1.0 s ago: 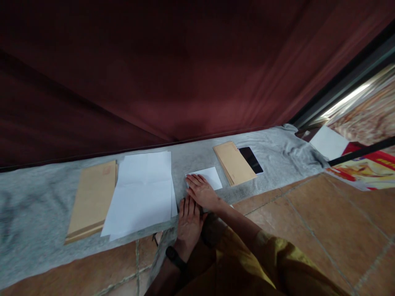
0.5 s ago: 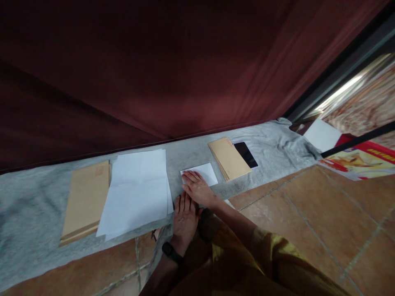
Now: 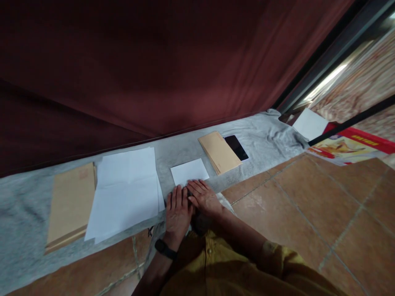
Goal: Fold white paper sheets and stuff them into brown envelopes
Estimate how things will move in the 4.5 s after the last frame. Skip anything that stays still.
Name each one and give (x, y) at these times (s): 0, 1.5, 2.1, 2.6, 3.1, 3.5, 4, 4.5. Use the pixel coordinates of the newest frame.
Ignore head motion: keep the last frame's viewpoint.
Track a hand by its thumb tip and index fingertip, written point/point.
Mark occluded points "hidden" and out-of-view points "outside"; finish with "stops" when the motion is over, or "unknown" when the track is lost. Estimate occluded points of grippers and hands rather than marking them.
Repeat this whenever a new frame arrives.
left hand: (190, 204)/(186, 189) (201, 200)/(193, 185) (193, 203)/(183, 189) (201, 200)/(196, 184) (193, 201)/(195, 186) (195, 202)/(189, 187) (192, 202)/(185, 189) (181, 177)/(176, 167)
right hand: (188, 199)/(185, 187) (207, 191)/(203, 179) (206, 191)/(203, 179) (206, 191)/(203, 179) (194, 197)/(192, 183) (201, 193)/(198, 182) (206, 191)/(203, 179) (206, 191)/(203, 180)

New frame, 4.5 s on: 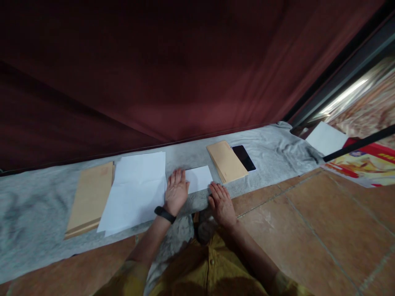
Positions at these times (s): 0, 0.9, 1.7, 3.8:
left hand: (188, 182)/(184, 172) (189, 183)/(190, 172) (194, 185)/(192, 175) (180, 191)/(180, 185)
right hand: (210, 199)/(209, 187) (200, 199)/(199, 188) (210, 198)/(209, 186) (214, 191)/(217, 189)

